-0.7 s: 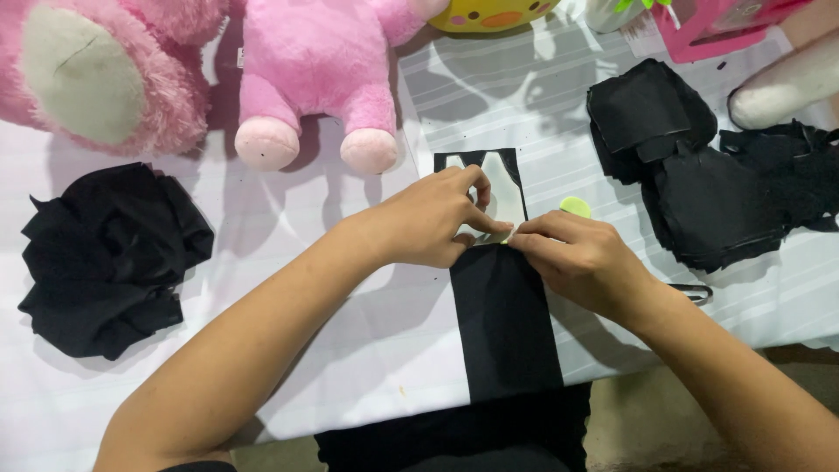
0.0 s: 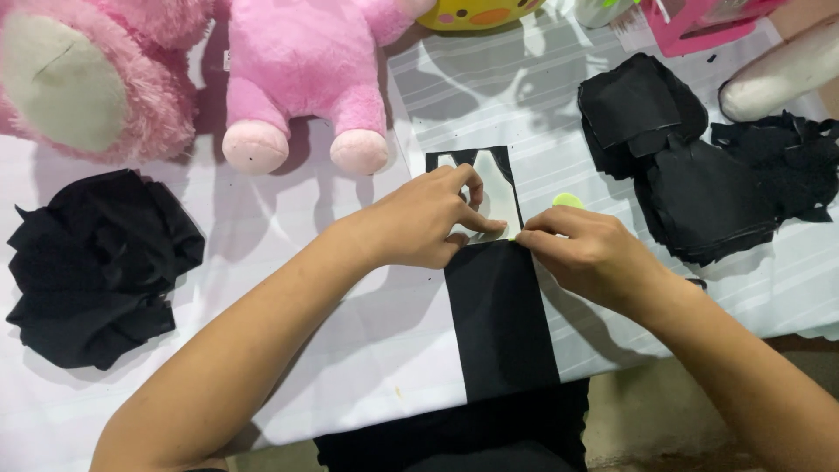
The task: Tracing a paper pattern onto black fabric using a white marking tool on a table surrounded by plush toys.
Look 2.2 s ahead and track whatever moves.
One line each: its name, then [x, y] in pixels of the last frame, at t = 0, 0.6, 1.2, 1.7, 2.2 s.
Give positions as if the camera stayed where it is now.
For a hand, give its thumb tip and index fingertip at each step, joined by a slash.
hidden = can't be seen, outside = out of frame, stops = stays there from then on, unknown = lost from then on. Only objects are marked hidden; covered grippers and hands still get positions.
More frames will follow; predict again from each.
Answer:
white paper pattern: [482, 195] [483, 195] [483, 196] [446, 195] [418, 222]
small yellow-green chalk sliver: [515, 239] [519, 238] [558, 190] [554, 159] [554, 159]
left hand: [464, 242]/[497, 226] [464, 241]/[498, 226] [460, 237]/[503, 233] [425, 230]/[447, 225] [405, 257]/[400, 262]
right hand: [535, 233]/[526, 245] [538, 231]/[530, 243] [563, 189]/[560, 170] [602, 209]/[604, 173] [681, 315]/[649, 267]

